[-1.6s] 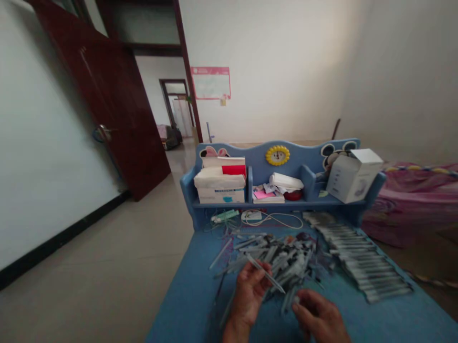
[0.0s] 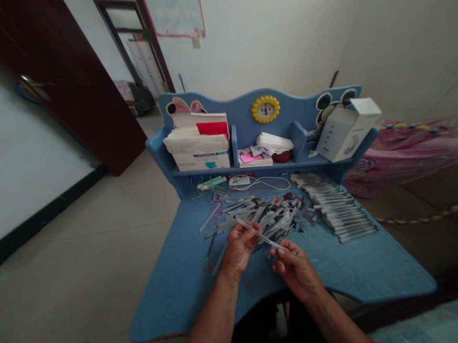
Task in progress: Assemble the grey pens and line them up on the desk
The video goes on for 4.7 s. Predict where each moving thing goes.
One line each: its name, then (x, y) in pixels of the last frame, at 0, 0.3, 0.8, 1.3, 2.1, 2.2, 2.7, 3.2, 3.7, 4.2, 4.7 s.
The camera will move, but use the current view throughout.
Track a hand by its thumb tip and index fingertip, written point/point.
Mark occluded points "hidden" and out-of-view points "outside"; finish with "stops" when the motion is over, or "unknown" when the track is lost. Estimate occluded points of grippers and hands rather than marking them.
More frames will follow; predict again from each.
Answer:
grey pen: (258, 233) (257, 237) (258, 237) (257, 236) (257, 235) (257, 234) (252, 231) (261, 247) (316, 183) (322, 178) hidden
clear pen cap: (281, 249) (275, 248) (275, 247) (274, 247) (273, 244) (273, 243) (265, 245) hidden hidden hidden hidden
left hand: (256, 232)/(251, 226) (258, 233)/(254, 231) (260, 233)/(259, 234) (260, 234)/(259, 235) (259, 233)/(258, 234) (259, 232)/(257, 233) (253, 224)/(253, 231) unknown
right hand: (279, 250)/(281, 248) (276, 249)/(276, 246) (276, 249)/(274, 252) (274, 247)/(276, 252) (271, 246)/(272, 250) (271, 245)/(272, 250) (263, 253)/(262, 251) (271, 245)/(262, 243) (326, 186)/(322, 187) (328, 184)/(328, 182) (311, 225)/(309, 227)

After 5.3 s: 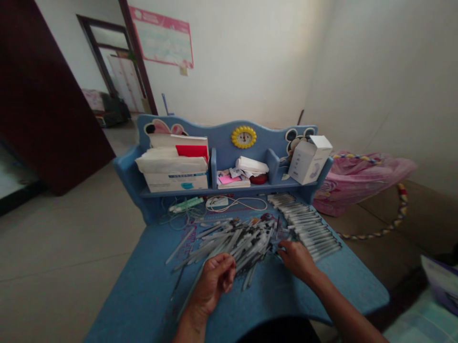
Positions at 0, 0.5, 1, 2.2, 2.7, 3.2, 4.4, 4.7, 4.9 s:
thin black ink refill: hidden hidden (278, 233) (261, 283) (268, 296) (278, 293) (272, 301) (270, 304) (271, 300)
left hand: (234, 258)/(234, 266) (234, 259)/(233, 265) (237, 262)/(238, 262) (249, 283)/(246, 280) (249, 292)/(247, 293) (272, 299)/(268, 299) (210, 260)/(213, 260) (226, 246)/(226, 247) (227, 242)/(228, 242)
right hand: (281, 250)/(278, 249) (271, 234)/(269, 231) (276, 250)/(274, 251) (276, 295)/(273, 296) unknown

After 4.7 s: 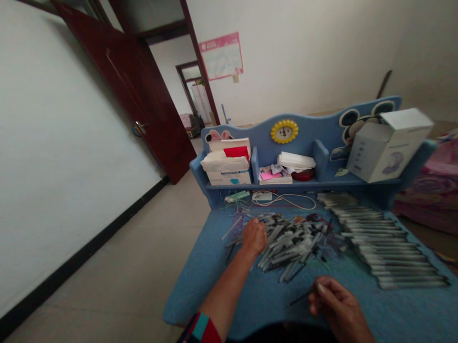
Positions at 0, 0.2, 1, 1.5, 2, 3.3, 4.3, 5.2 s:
thin black ink refill: (302, 297) (303, 294) (312, 271) (315, 275) (317, 275) hidden hidden hidden
grey pen: hidden hidden (284, 278) (284, 282) (283, 283) (293, 288) (297, 288) (300, 293)
small black pen tip: hidden hidden hidden hidden hidden hidden (320, 267) (306, 284)
left hand: (265, 232)/(266, 233) (266, 229)/(267, 229) (290, 282)/(295, 277) (291, 288)/(296, 289) (289, 286)/(294, 287) (293, 297)/(297, 294) (297, 294)/(301, 293) (302, 300)/(307, 309)
right hand: (318, 287)/(315, 288) (318, 284)/(316, 287) (337, 267)/(335, 268) (339, 270)/(338, 271) (342, 270)/(341, 273) (319, 286)/(317, 283) (321, 267)/(317, 264) (308, 285)/(305, 281)

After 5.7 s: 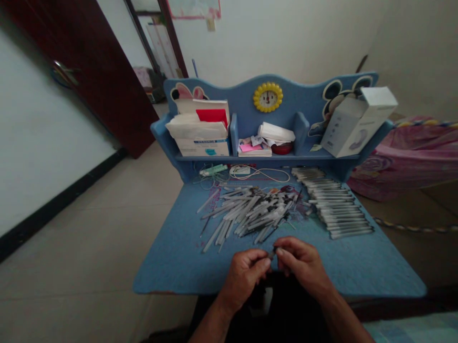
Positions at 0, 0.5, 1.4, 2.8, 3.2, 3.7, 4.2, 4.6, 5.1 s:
grey pen: (270, 255) (271, 261) (271, 260) (272, 266) (273, 266) (256, 256) (236, 257) stops
left hand: (270, 261)/(272, 270) (270, 267)/(275, 272) (270, 264)/(275, 271) (268, 274)/(269, 279) (267, 275)/(268, 276) (259, 266)/(255, 274) (238, 248)/(237, 255) (236, 251)/(237, 257) (236, 253)/(238, 258)
right hand: (276, 252)/(273, 249) (277, 260)/(279, 271) (280, 253)/(283, 269) (281, 254)/(289, 272) (280, 253)/(288, 270) (278, 247)/(284, 262) (279, 247)/(282, 257) (286, 216)/(282, 211) (285, 211)/(281, 209)

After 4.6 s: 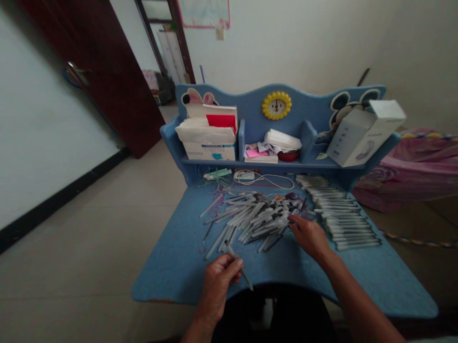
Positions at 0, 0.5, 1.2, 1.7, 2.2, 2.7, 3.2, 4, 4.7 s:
grey pen: (240, 268) (240, 267) (256, 249) (259, 255) (257, 251) (259, 248) (284, 284) (342, 199) (341, 196)
clear pen cap: hidden hidden (279, 270) (276, 271) (273, 262) (272, 261) hidden hidden hidden
left hand: (242, 259)/(242, 265) (242, 261)/(243, 266) (252, 240)/(250, 241) (258, 247)/(255, 247) (258, 245)/(254, 248) (263, 241)/(258, 244) (291, 298)/(288, 305) (262, 242)/(263, 242) (263, 232)/(266, 231)
right hand: (293, 224)/(288, 219) (291, 218)/(287, 216) (278, 278)/(286, 278) (274, 276)/(278, 274) (274, 265)/(275, 272) (274, 261)/(274, 269) (278, 267)/(281, 272) (352, 189)/(349, 191) (350, 188)/(348, 190)

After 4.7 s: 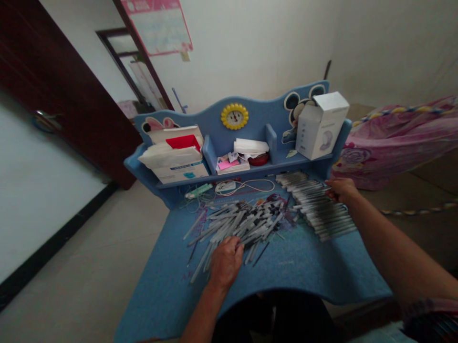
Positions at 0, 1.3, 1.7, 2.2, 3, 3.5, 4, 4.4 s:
grey pen barrel: hidden hidden hidden (233, 226) (243, 263) (248, 268) (250, 273) (253, 285)
thin black ink refill: (261, 252) (261, 252) (261, 252) (261, 252) (264, 259) (266, 240) (262, 249) hidden
left hand: (243, 245)/(246, 243) (236, 234)/(237, 233) (239, 233)/(241, 234) (237, 248)/(237, 244) (241, 290)/(241, 285) (240, 298)/(242, 289) (241, 301)/(244, 294) (248, 307)/(252, 304)
right hand: (325, 180)/(324, 182) (273, 264)/(271, 266) (274, 263)/(271, 265) (273, 257)/(268, 254) (280, 254)/(274, 256) (284, 236)/(281, 241) (280, 239)/(278, 246) (270, 267)/(270, 274)

